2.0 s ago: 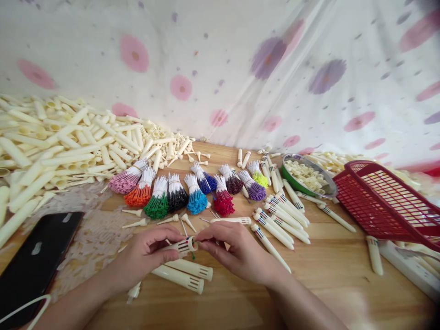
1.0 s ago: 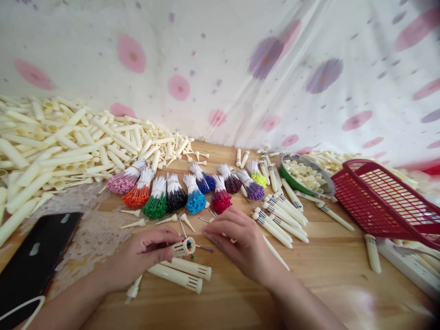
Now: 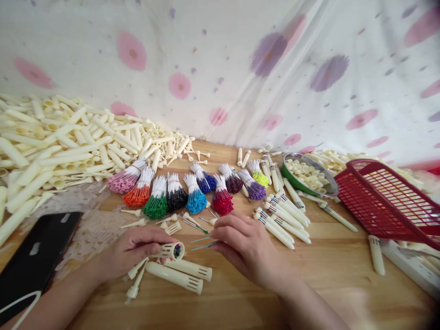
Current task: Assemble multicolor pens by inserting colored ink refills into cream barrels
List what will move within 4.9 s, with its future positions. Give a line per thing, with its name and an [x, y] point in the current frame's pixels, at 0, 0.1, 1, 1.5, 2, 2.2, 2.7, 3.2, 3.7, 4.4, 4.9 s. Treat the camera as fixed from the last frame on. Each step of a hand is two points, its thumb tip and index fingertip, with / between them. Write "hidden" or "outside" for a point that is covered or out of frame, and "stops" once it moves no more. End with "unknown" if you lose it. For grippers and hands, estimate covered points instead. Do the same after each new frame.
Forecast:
cream slotted pen barrel: [166, 250] [167, 251] [170, 252] [172, 245] [169, 235] [167, 227] [166, 226] [167, 225] [167, 222] [170, 230] [176, 238]
teal tweezers: [208, 243] [206, 246] [203, 244] [203, 241] [218, 232] [205, 228] [211, 240] stops
light purple ink refill: hidden hidden hidden hidden hidden hidden hidden hidden [258, 195] [246, 208] [210, 235]
left hand: [167, 246]/[178, 243] [168, 247]/[180, 244] [172, 250]/[183, 245] [174, 245]/[181, 236] [171, 238]/[176, 227] [170, 230]/[173, 221] [168, 226]/[171, 218] [171, 227]/[173, 219] [168, 222]/[174, 215] [171, 233]/[179, 220] [173, 239]/[184, 226]
right hand: [212, 241]/[211, 240] [208, 247]/[207, 247] [205, 243]/[206, 248] [205, 240]/[207, 248] [213, 233]/[215, 232] [211, 234]/[214, 230] [263, 183]/[262, 189] [252, 190]/[251, 194] [258, 188]/[261, 194] [247, 216]/[253, 226] [218, 235]/[231, 242]

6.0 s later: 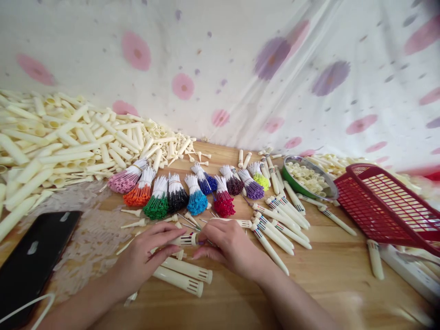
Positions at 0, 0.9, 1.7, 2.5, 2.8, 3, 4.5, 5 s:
cream slotted pen barrel: [178, 240] [166, 234] [167, 234] [177, 239] [179, 242] [179, 241] [169, 230] [171, 230]
teal tweezers: hidden hidden [213, 244] [206, 238] [205, 240] [206, 239] [215, 243] [215, 243]
left hand: [177, 243]/[188, 231] [166, 236]/[170, 230] [168, 235]/[169, 234] [171, 243]/[186, 229] [171, 247]/[187, 231] [173, 248]/[186, 231] [169, 234]/[176, 221] [171, 236]/[177, 222]
right hand: [192, 256]/[201, 247] [220, 226]/[220, 227] [200, 241]/[205, 247] [207, 239]/[212, 247] stops

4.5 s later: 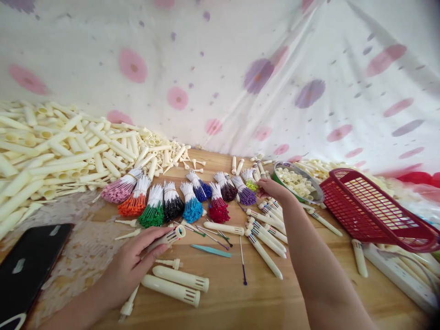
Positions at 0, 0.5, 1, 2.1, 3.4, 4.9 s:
cream slotted pen barrel: [166, 239] [167, 239] [166, 239] [170, 244] [174, 252] [174, 256]
yellow ink refill: hidden hidden [252, 181] [215, 241] [216, 244] [191, 254]
left hand: [166, 244]/[172, 230] [167, 245]/[174, 230] [166, 245]/[173, 231] [167, 248]/[176, 237] [171, 255]/[179, 243] [172, 260]/[182, 247]

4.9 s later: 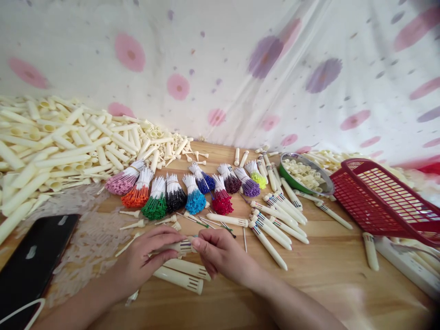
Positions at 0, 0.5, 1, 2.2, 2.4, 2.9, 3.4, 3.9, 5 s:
cream slotted pen barrel: [177, 246] [174, 245] [167, 239] [172, 243] [171, 242] [172, 243] stops
teal tweezers: [213, 241] [213, 241] [205, 240] [206, 239] [207, 241] [203, 242] [201, 247] stops
left hand: [175, 250]/[184, 238] [174, 245]/[181, 235] [169, 244]/[173, 232] [172, 247]/[180, 238] [172, 246]/[181, 233] [170, 246]/[180, 233] [172, 252]/[179, 237] stops
right hand: [193, 238]/[204, 258] [205, 223]/[215, 240] [212, 240]/[210, 238] [206, 240]/[210, 246] [207, 239]/[211, 248] [210, 241]/[211, 250] [212, 246]/[208, 251] [211, 247]/[210, 252] [216, 251]/[209, 252]

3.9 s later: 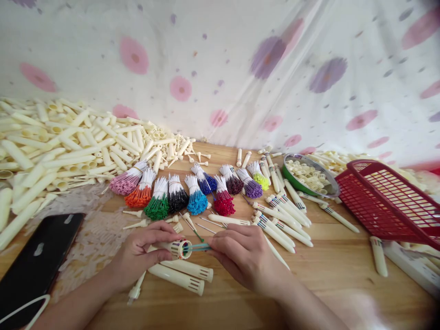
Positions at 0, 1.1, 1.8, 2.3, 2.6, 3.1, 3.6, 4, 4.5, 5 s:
cream slotted pen barrel: [173, 247] [172, 246] [173, 246] [174, 246] [173, 247] [174, 249] [173, 249] [174, 247] [174, 244] [167, 237]
teal tweezers: [202, 247] [202, 248] [202, 250] [203, 248] [205, 251] [204, 251] [205, 251] [203, 252] [205, 246] [212, 245]
left hand: [174, 253]/[180, 237] [175, 251]/[179, 236] [176, 249]/[178, 237] [176, 249]/[178, 238] [176, 251]/[179, 239] [176, 254]/[180, 241] [176, 254]/[180, 240] [176, 251]/[180, 239] [174, 250]/[176, 239] [168, 238]/[165, 237]
right hand: [212, 248]/[211, 252] [216, 252]/[210, 252] [212, 254]/[209, 263] [216, 248]/[214, 258] [214, 250]/[210, 257] [216, 250]/[210, 257] [216, 250]/[211, 259] [216, 258]/[212, 265] [217, 250]/[215, 256] [211, 242]/[206, 236]

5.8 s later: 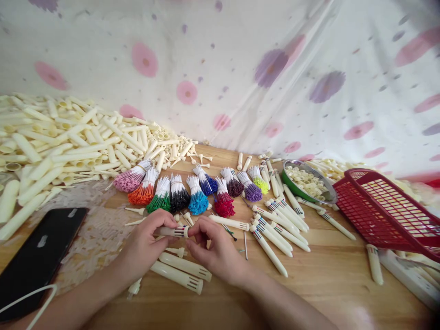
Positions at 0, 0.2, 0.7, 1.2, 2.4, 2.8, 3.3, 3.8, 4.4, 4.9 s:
cream slotted pen barrel: [170, 231] [172, 226] [169, 229] [159, 226] [166, 253] [169, 254] [171, 252] [170, 248] [171, 254] [170, 253]
cream pen plunger cap: [177, 251] [177, 251] [177, 251] [177, 251] [186, 274] [191, 273] [198, 271] [195, 265] [194, 274] [195, 272]
left hand: [170, 233]/[176, 229] [173, 229]/[176, 226] [169, 227]/[172, 228] [164, 228]/[159, 223] [165, 251]/[168, 252] [170, 256]/[171, 251] [170, 256]/[178, 245] [170, 253]/[177, 242] [175, 257]/[178, 250] [175, 254]/[176, 252]
right hand: [188, 242]/[188, 241] [189, 235]/[189, 232] [183, 244]/[182, 234] [181, 254]/[185, 249] [189, 284]/[185, 272] [194, 288]/[183, 282] [200, 272]/[194, 264] [200, 266]/[197, 261] [202, 275]/[195, 270] [198, 277]/[200, 272]

